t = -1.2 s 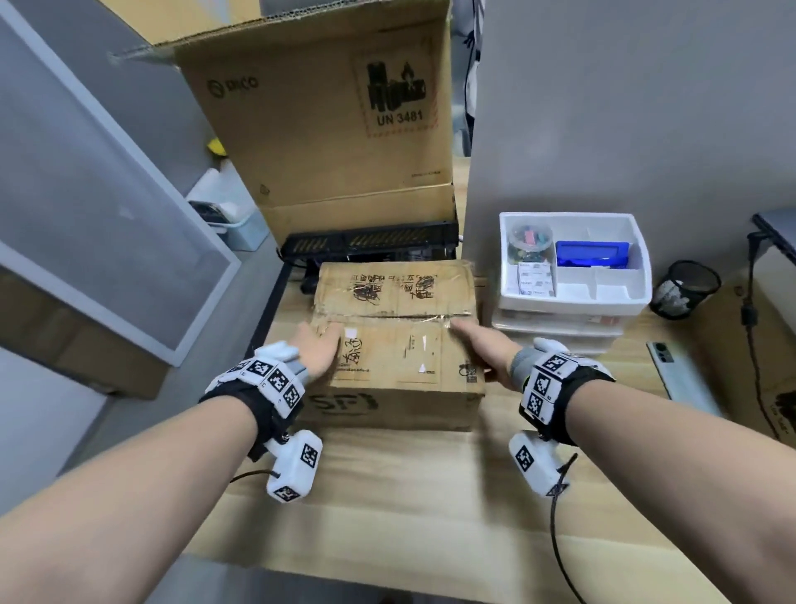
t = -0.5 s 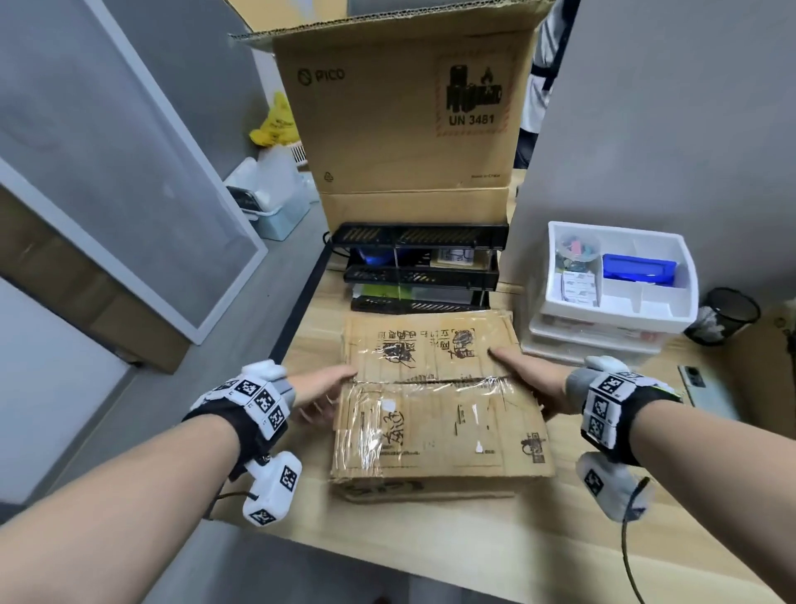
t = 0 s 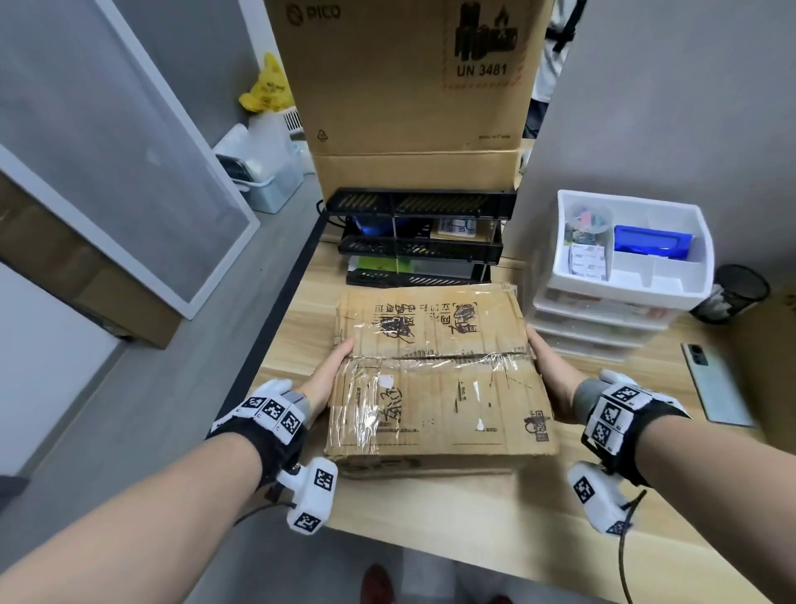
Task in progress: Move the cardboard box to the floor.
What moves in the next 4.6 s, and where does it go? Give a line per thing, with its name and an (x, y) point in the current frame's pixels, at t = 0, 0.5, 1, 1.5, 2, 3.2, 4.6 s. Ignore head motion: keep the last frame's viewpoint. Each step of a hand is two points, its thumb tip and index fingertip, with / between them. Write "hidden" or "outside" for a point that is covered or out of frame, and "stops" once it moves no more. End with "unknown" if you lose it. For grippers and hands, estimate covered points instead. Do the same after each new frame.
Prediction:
small taped cardboard box: (438, 374) (431, 380) (279, 385) outside outside hidden outside
left hand: (353, 332)/(354, 342) (342, 338)/(349, 357) (153, 370)/(203, 403) outside unknown
right hand: (521, 320)/(489, 367) (509, 312)/(481, 359) (355, 294)/(342, 353) outside outside unknown

